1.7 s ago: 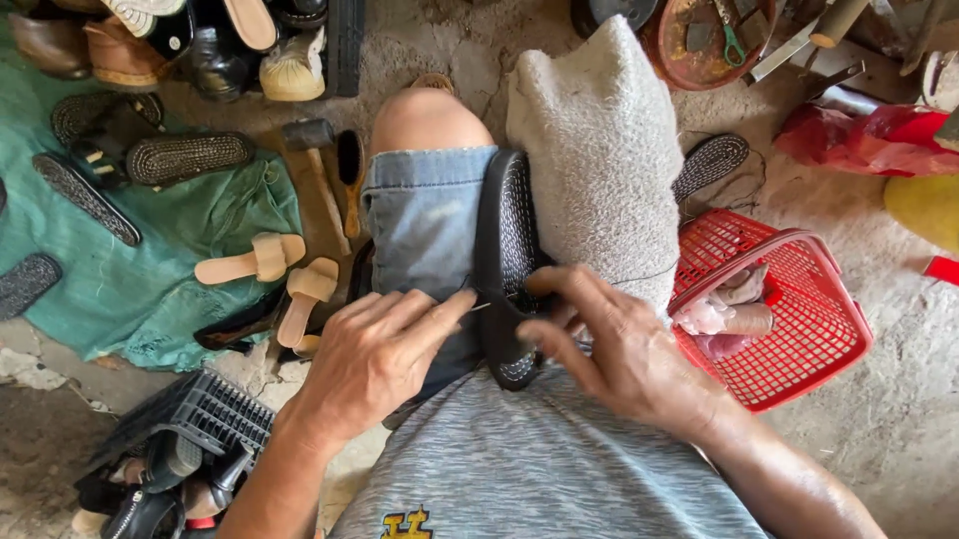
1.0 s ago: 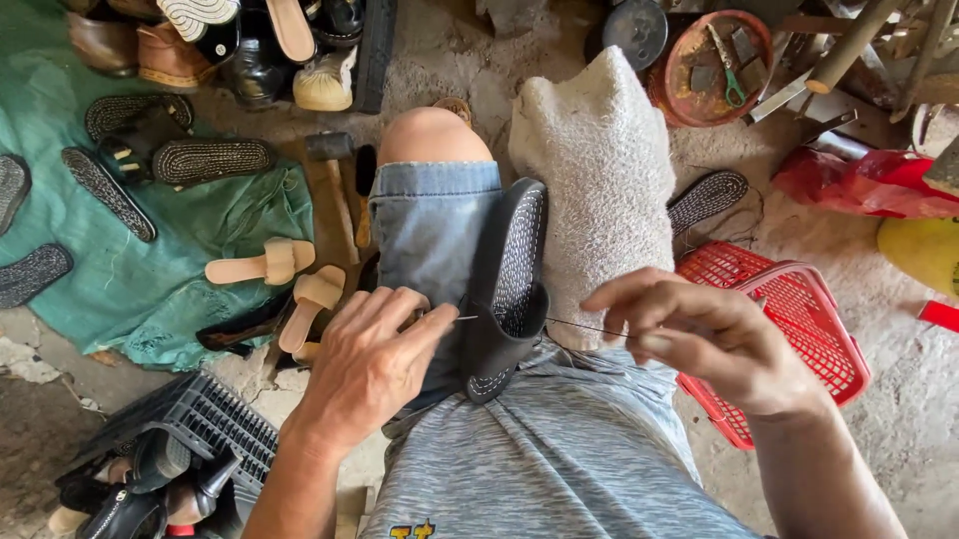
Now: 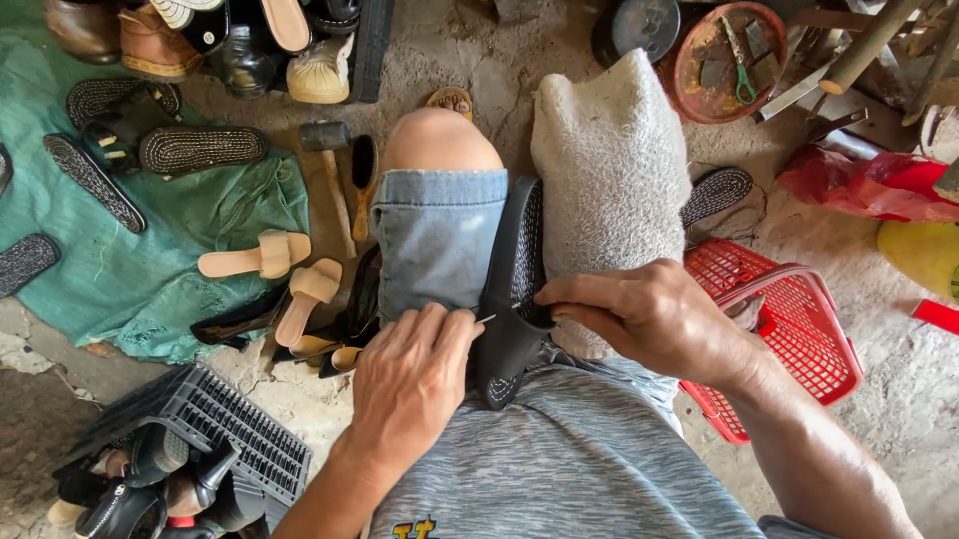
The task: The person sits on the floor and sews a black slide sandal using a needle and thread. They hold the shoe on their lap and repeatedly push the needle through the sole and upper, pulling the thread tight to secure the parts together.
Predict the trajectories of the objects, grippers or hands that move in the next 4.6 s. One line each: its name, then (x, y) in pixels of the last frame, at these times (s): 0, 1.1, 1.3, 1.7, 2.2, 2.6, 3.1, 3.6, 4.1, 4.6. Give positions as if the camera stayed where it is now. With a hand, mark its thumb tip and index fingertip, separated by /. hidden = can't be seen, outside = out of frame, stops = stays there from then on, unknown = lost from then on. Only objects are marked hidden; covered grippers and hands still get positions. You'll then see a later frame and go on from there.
black slide sandal: (512, 293) (524, 295) (524, 295) (524, 295) (524, 295) (524, 295) (524, 295) (544, 295) (890, 332) (838, 384)
off-white towel: (608, 195) (608, 195) (608, 195) (608, 195) (608, 195) (608, 195) (608, 195) (608, 195) (612, 235) (515, 399)
sewing awl needle: (482, 320) (399, 343) (415, 350) (506, 390) (493, 348) (443, 372) (309, 356) (415, 355) (530, 255) (445, 292)
black thread: (545, 310) (579, 303) (581, 303) (572, 304) (571, 310) (497, 330) (613, 278) hidden hidden hidden
left hand: (478, 329)/(463, 333) (427, 346)/(427, 344) (445, 336)/(452, 310) (477, 356)/(484, 358) (482, 335)/(455, 341) (471, 371)/(470, 379) (356, 339)/(344, 314) (457, 336)/(459, 292) (572, 269)/(555, 268) (369, 404)/(368, 364)
right hand: (560, 319)/(540, 296) (697, 284)/(702, 253) (655, 300)/(652, 279) (591, 319)/(579, 294) (585, 308)/(611, 336) (584, 319)/(607, 333) (720, 248)/(733, 245) (559, 361)/(557, 344) (879, 420)/(881, 394) (798, 479)/(787, 443)

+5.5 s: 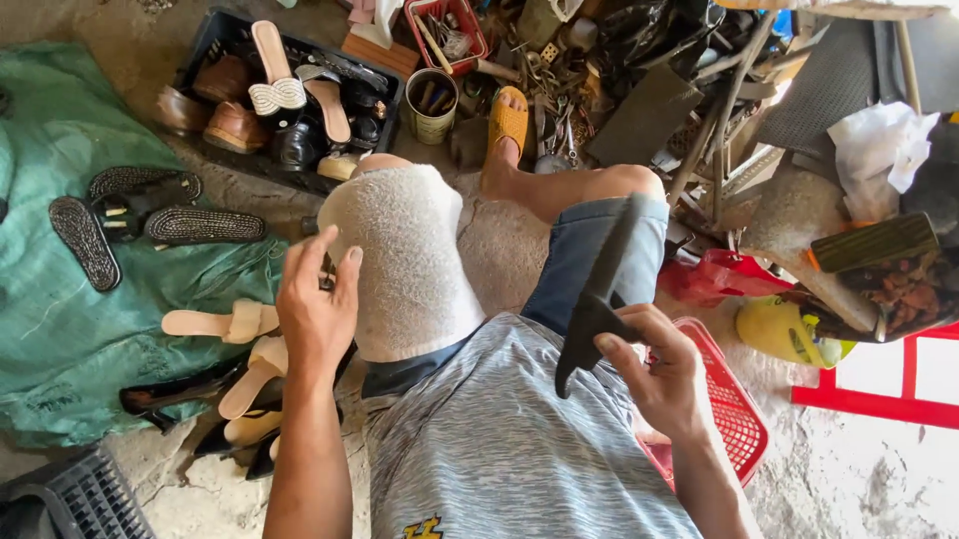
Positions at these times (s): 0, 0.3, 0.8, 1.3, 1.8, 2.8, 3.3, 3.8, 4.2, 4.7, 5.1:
black slide sandal: (599, 296) (566, 302) (565, 299) (581, 291) (551, 263) (532, 248) (532, 248) (527, 252) (523, 268) (520, 238) (529, 251)
off-white towel: (402, 260) (406, 263) (466, 226) stops
sewing awl needle: (327, 275) (317, 249) (300, 203) (330, 171) (397, 197) (487, 273) (495, 271) (461, 285) (444, 305) (409, 280) (512, 261)
black thread: hidden hidden hidden hidden hidden hidden (510, 295) (505, 319) (494, 335) (458, 307) (460, 279)
left hand: (356, 251)/(334, 229) (377, 220)/(343, 186) (333, 182)/(325, 179) (355, 164)/(348, 158) (411, 187)/(414, 181) (517, 271)/(519, 277) (512, 266)/(512, 264) (502, 286)/(503, 302) (481, 300)/(483, 312) (431, 287)/(429, 263) (481, 289)/(498, 259)
right hand: (595, 337)/(599, 336) (561, 344)/(572, 336) (569, 333)/(573, 328) (581, 322)/(583, 315) (550, 285)/(555, 279) (571, 278)/(577, 274) (578, 226)/(560, 235) (544, 258)/(550, 272) (534, 268)/(550, 274) (540, 247)/(539, 247) (535, 285)/(543, 283)

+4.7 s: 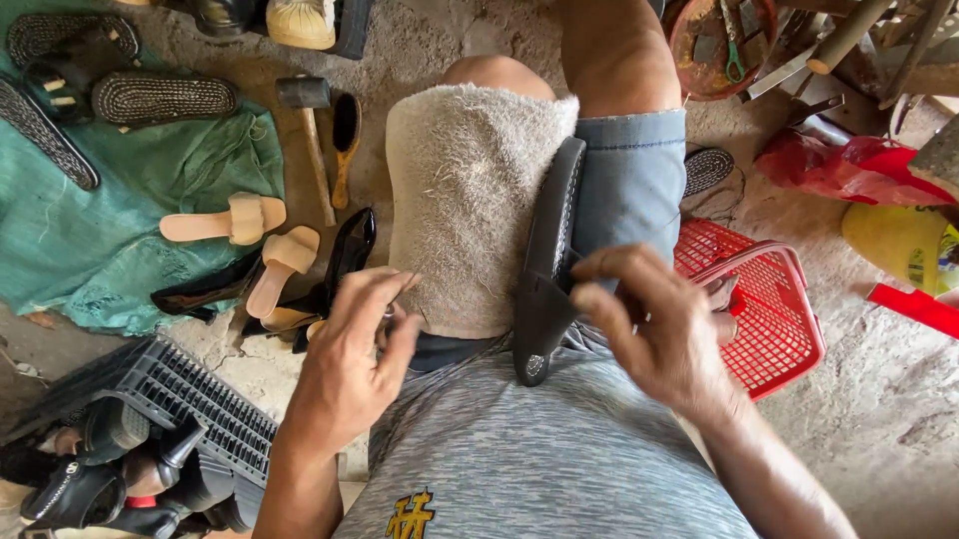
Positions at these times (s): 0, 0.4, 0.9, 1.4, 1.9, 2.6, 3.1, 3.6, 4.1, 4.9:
black slide sandal: (548, 264) (563, 260) (566, 259) (558, 254) stops
sewing awl needle: (390, 317) (529, 309) (542, 302) (534, 295) (548, 289) (528, 291) stops
black thread: (465, 307) (469, 265) (469, 265) (469, 265) (469, 265) (469, 265) (618, 286) (481, 268) (481, 267) (470, 264)
left hand: (419, 325)/(419, 283) (481, 351)/(509, 312) (489, 344)/(528, 306) (486, 334)/(527, 296) (509, 311)/(550, 288) (483, 313)/(524, 281) (488, 311)/(528, 279) (494, 308)/(526, 282) (493, 304)/(527, 281) (487, 314)/(528, 282)
right hand: (574, 295)/(576, 273) (562, 323)/(575, 311) (564, 321)/(577, 285) (550, 320)/(567, 273) (553, 323)/(572, 268) (631, 287)/(633, 279) (690, 305)/(675, 293) (577, 277)/(559, 272) (573, 281)/(562, 285) (581, 283)/(566, 284)

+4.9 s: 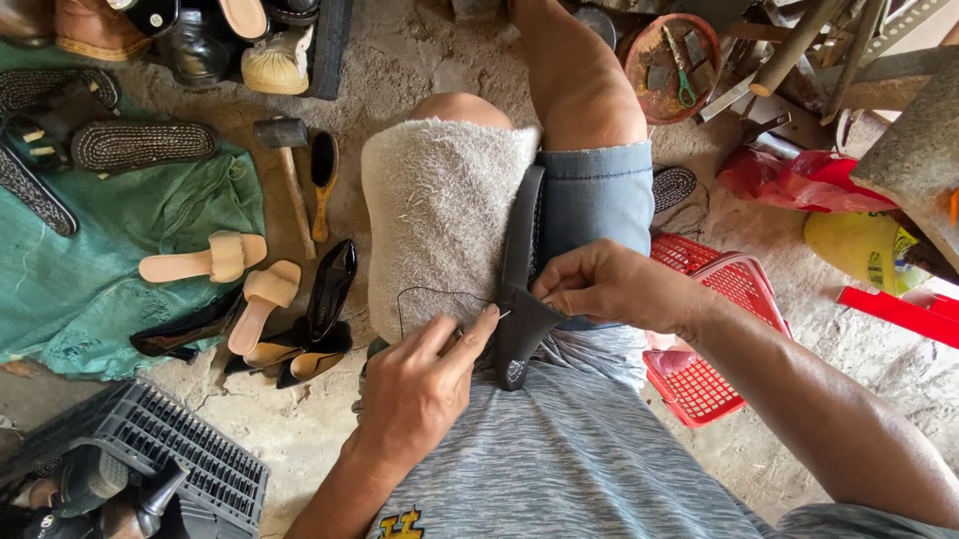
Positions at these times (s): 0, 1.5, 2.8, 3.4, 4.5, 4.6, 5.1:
sewing awl needle: (501, 316) (437, 360) (462, 338) (470, 396) (296, 419) (240, 343) (482, 378)
black thread: (442, 292) (470, 316) (448, 301) (445, 297) (591, 271) (584, 281) (482, 315)
left hand: (456, 341)/(492, 308) (482, 358)/(429, 351) (459, 337)/(441, 345) (468, 389)/(456, 387) (344, 386)/(353, 399) (294, 316)/(301, 310) (488, 351)/(487, 353)
right hand: (545, 306)/(532, 308) (611, 265)/(597, 240) (588, 305)/(585, 282) (573, 309)/(583, 304) (656, 253)/(673, 229) (614, 291)/(618, 249) (621, 271)/(644, 312)

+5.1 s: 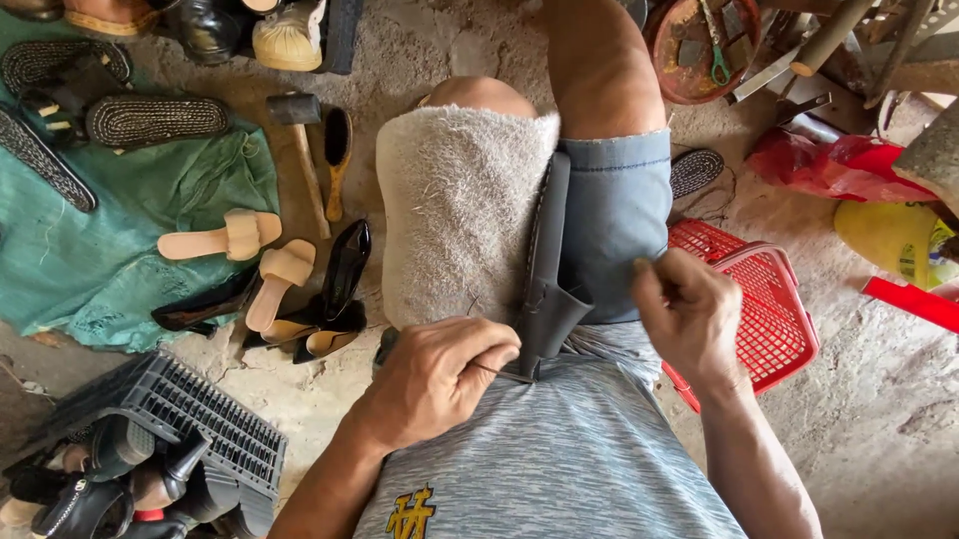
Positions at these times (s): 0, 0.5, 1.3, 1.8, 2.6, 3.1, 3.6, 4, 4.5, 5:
black slide sandal: (547, 269) (547, 269) (546, 262) (546, 264) (542, 273) (545, 274) (551, 271) (536, 280) (536, 280) (513, 290)
sewing awl needle: (502, 373) (501, 359) (531, 414) (533, 398) (519, 328) (519, 324) (533, 320) (510, 317) (472, 317) (478, 324)
black thread: (502, 307) (504, 314) (498, 335) (513, 323) (488, 307) (488, 307) (488, 307) (488, 307) (488, 307) (457, 323)
left hand: (508, 345)/(507, 347) (514, 339)/(510, 337) (514, 362)/(531, 351) (517, 359)/(524, 356) (469, 370)/(506, 332) (470, 374)/(510, 331) (507, 347)/(537, 314) (458, 338)/(508, 312) (427, 336)/(470, 309) (440, 339)/(479, 316)
right hand: (646, 265)/(668, 308) (738, 260)/(699, 308) (562, 283)/(588, 279) (563, 252)/(601, 256) (548, 337)/(560, 293) (550, 338)/(559, 295) (555, 339)/(563, 291) (718, 212)/(750, 203) (609, 325)/(607, 321) (559, 316)/(543, 306)

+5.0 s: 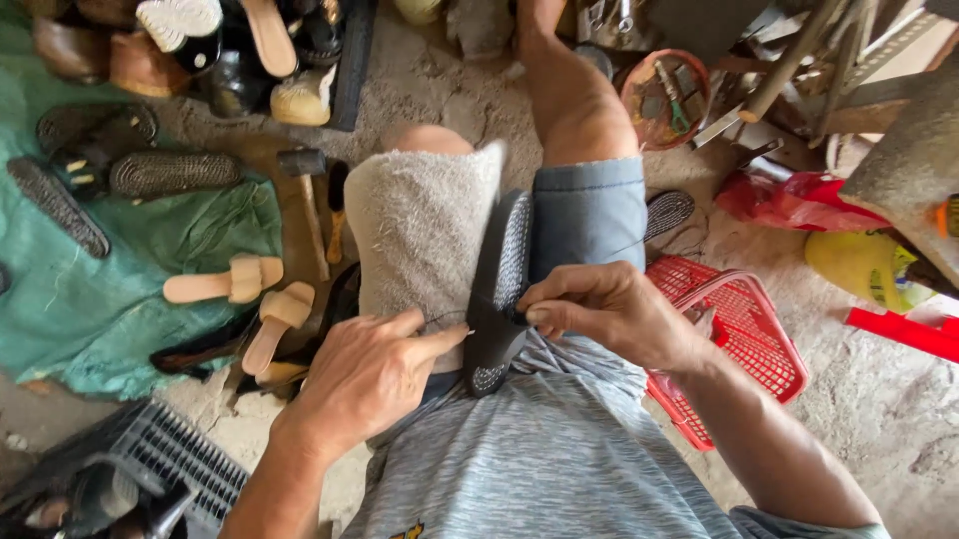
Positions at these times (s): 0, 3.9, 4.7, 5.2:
black slide sandal: (498, 293) (494, 303) (466, 293) (479, 284)
sewing awl needle: (468, 332) hidden (422, 327) (434, 421)
black thread: (447, 316) hidden (419, 316) (403, 322)
left hand: (432, 347)/(469, 325) (440, 369)/(392, 371) (417, 319)/(426, 295) (446, 385)/(413, 418)
right hand: (540, 313)/(526, 307) (565, 290)/(566, 293) (465, 347)/(496, 256) (460, 352)/(489, 260)

